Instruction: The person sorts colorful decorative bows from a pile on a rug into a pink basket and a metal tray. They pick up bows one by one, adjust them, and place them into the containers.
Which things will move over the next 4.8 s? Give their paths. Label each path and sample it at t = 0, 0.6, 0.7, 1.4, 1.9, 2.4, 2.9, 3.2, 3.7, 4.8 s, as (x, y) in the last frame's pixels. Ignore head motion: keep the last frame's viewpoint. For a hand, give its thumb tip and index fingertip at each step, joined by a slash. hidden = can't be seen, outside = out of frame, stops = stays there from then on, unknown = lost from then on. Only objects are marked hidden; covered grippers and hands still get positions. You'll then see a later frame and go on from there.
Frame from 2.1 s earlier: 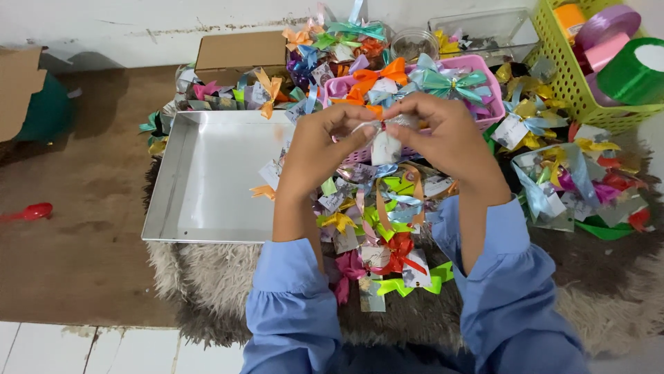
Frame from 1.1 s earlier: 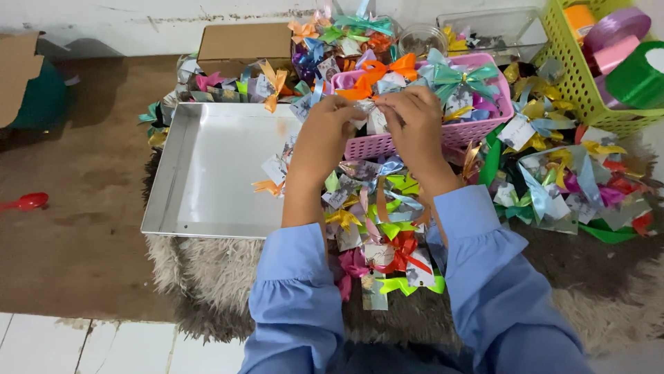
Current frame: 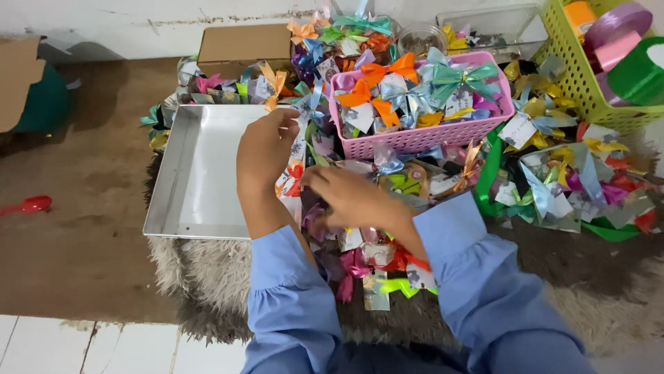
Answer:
lilac satin bow: (314, 216) (342, 172) (359, 155) (467, 108) (452, 109) (431, 86) (418, 90) (410, 99) stops
bright pink satin bow: hidden hidden hidden (400, 187) (400, 187) (400, 187) (400, 187) (391, 196) (389, 130) (399, 87)
left hand: (293, 129)/(297, 116) (321, 113)/(319, 109) (328, 93)/(336, 100) (391, 137)/(389, 103) (399, 134)/(388, 89) (373, 110)/(364, 80) (401, 176)/(402, 158) (403, 185)/(402, 175) (379, 132)/(383, 106) (379, 110)/(367, 76)
right hand: (305, 232)/(301, 180) (349, 175)/(337, 164) (366, 157)/(352, 145) (396, 113)/(400, 109) (399, 110)/(408, 100) (433, 81)/(439, 69) (405, 108)/(403, 111) (400, 108)/(401, 110) (395, 167)/(398, 132) (403, 105)/(410, 103)

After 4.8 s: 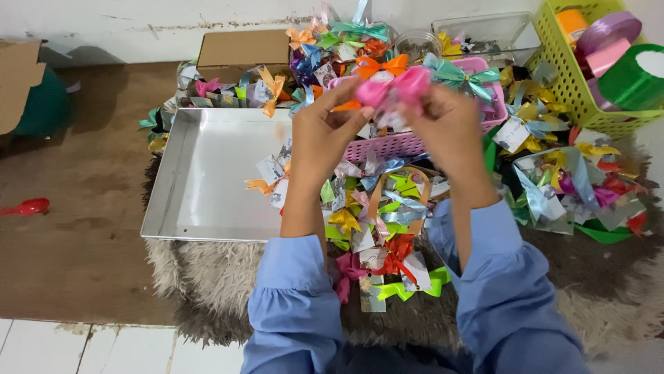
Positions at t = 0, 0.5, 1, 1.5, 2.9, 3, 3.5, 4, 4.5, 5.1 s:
bright pink satin bow: (392, 90) (435, 73) (424, 78) (449, 76) stops
light blue satin bow with tag: (382, 170) (382, 170) (382, 170) hidden (395, 106) (404, 95) (426, 70) (417, 91) stops
sheer white bow: hidden hidden hidden hidden (363, 85) (352, 77) (341, 78) (381, 84) hidden hidden
left hand: (373, 112)/(361, 79) (348, 106)/(345, 95) (352, 135)/(349, 122) (345, 131)/(345, 124) (364, 108)/(366, 94) (354, 99)/(356, 93) (335, 92)/(345, 87) (372, 96)/(369, 72) (396, 126)/(399, 100) (387, 85)/(404, 65)
right hand: (397, 108)/(404, 106) (460, 74)/(464, 60) (411, 111)/(414, 98) (374, 178)/(375, 177) (406, 106)/(407, 94) (425, 95)/(427, 83) (398, 104)/(400, 80) (424, 93)/(414, 86) (409, 110)/(407, 107) (425, 96)/(419, 87)

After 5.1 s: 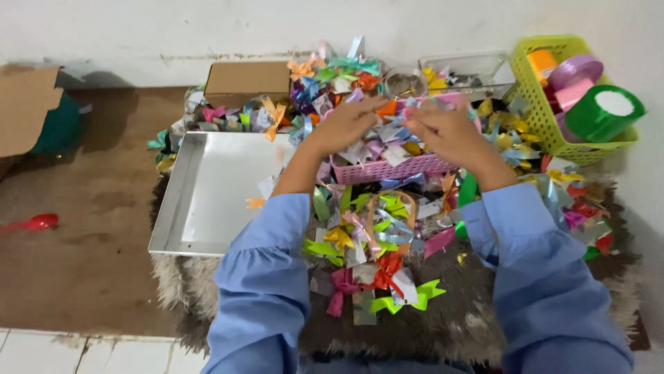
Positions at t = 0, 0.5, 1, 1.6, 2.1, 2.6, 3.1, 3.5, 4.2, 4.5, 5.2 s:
teal satin bow with tag: hidden hidden hidden (382, 199) (374, 196) (368, 183) (350, 179) (359, 193) (460, 160) (491, 142) hidden
pale green ribbon strip: hidden hidden hidden (357, 163) (356, 160) (374, 148) (382, 170) (372, 173) (350, 178) stops
red and peach bows with tags: hidden (267, 197) (267, 197) (267, 197) (267, 197) (267, 197) (267, 197) (267, 197) (267, 197) (267, 197) (278, 216)
left hand: (374, 119)/(390, 101) (268, 114)/(276, 100) (325, 134)/(331, 128) (374, 192)/(361, 178) (367, 192)/(359, 178) (364, 195)/(361, 183) (341, 190)/(341, 182) (342, 197)/(342, 188) (329, 170)/(331, 159) (285, 193)/(272, 163) (290, 220)/(292, 183)
right hand: (408, 128)/(404, 119) (309, 218)/(309, 174) (345, 222)/(330, 210) (390, 192)/(396, 172) (391, 181)/(394, 177) (409, 179)/(409, 183) (438, 205)/(430, 169) (388, 199)/(388, 191) (469, 172)/(460, 178) (486, 171)/(449, 162) (392, 204)/(379, 213)

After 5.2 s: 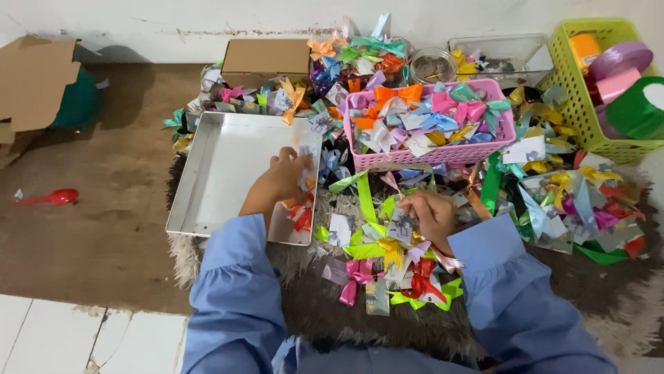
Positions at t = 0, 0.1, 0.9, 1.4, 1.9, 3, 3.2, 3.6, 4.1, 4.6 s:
pink plastic basket: (430, 126) (430, 126) (430, 126) (430, 126) (430, 126) (431, 127) (432, 126) (438, 127) (347, 96) (231, 146)
red and peach bows with tags: (298, 204) (297, 202) (296, 157) (393, 202) (384, 220) stops
left hand: (306, 206)/(309, 169) (305, 202)/(309, 161) (291, 151)/(296, 139) (395, 190)/(399, 160) (303, 171)/(304, 143) (365, 171)/(360, 142) (365, 167)/(362, 154) (366, 159)/(361, 157) (255, 141)/(248, 137) (176, 170)/(169, 165)
right hand: (415, 196)/(399, 205) (413, 195)/(399, 205) (404, 195)/(395, 208) (422, 193)/(412, 190) (434, 183)/(411, 191) stops

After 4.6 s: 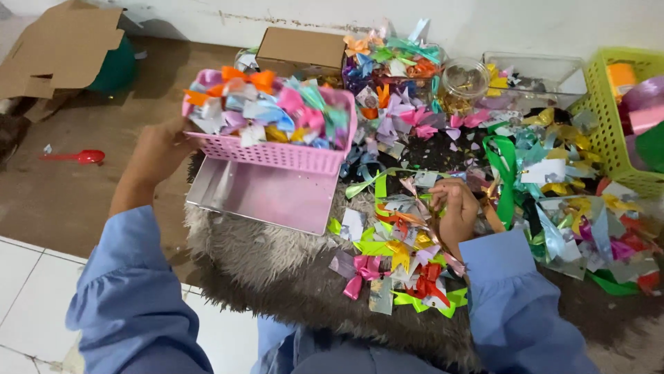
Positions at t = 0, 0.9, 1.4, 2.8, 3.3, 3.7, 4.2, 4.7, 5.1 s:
pink plastic basket: (270, 122) (282, 112) (275, 94) stops
square metal tray: (270, 171) (270, 171) (273, 171) (239, 155) stops
orange satin bow with tag: (376, 102) (376, 102) (376, 102) (376, 102) (376, 102) (376, 102) (439, 155) (460, 170) (460, 170)
left hand: (204, 143)/(198, 137) (216, 127)/(207, 120) (228, 153)/(227, 135) (273, 137)/(267, 140) (359, 94)/(332, 75) (367, 113)/(340, 100) (419, 163)/(415, 161) (356, 103)/(338, 90) (374, 123)/(367, 110)

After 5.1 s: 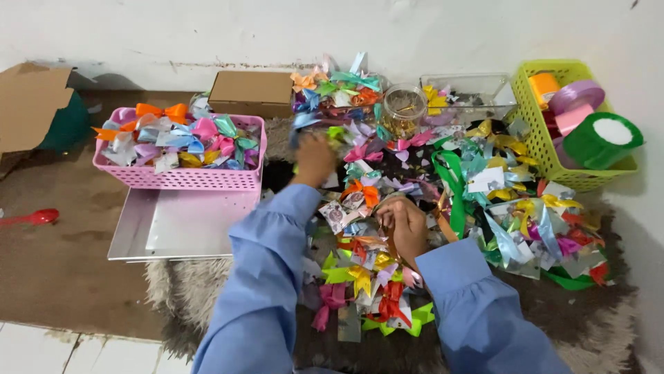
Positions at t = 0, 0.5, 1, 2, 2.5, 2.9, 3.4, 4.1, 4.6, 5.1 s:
neon green bow: (335, 135) (336, 135) (335, 153) (330, 201) (330, 201) (330, 201) (330, 201) hidden hidden hidden
small light blue bow: hidden hidden (328, 130) (350, 159) (364, 185) (343, 145) (343, 146) (369, 168) hidden hidden
pink ribbon bow: (363, 154) (363, 154) (363, 154) (363, 154) (363, 154) (363, 154) (363, 154) (392, 161) (389, 197) (386, 196)
left hand: (327, 150)/(319, 139) (351, 135)/(335, 129) (365, 165)/(374, 159) (335, 152)/(339, 139) (362, 192)/(374, 180) (346, 139)/(360, 130) (348, 148)/(353, 145) (359, 177)/(361, 168) (359, 175)/(360, 168) (339, 149)/(341, 133)
right hand: (399, 201)/(379, 213) (404, 207)/(379, 217) (400, 215)/(378, 217) (400, 190)/(392, 172) (397, 186)/(389, 179) (394, 189)/(397, 183) (405, 180)/(392, 189) (393, 170)/(391, 141) (393, 200)/(385, 191) (389, 178)/(386, 171)

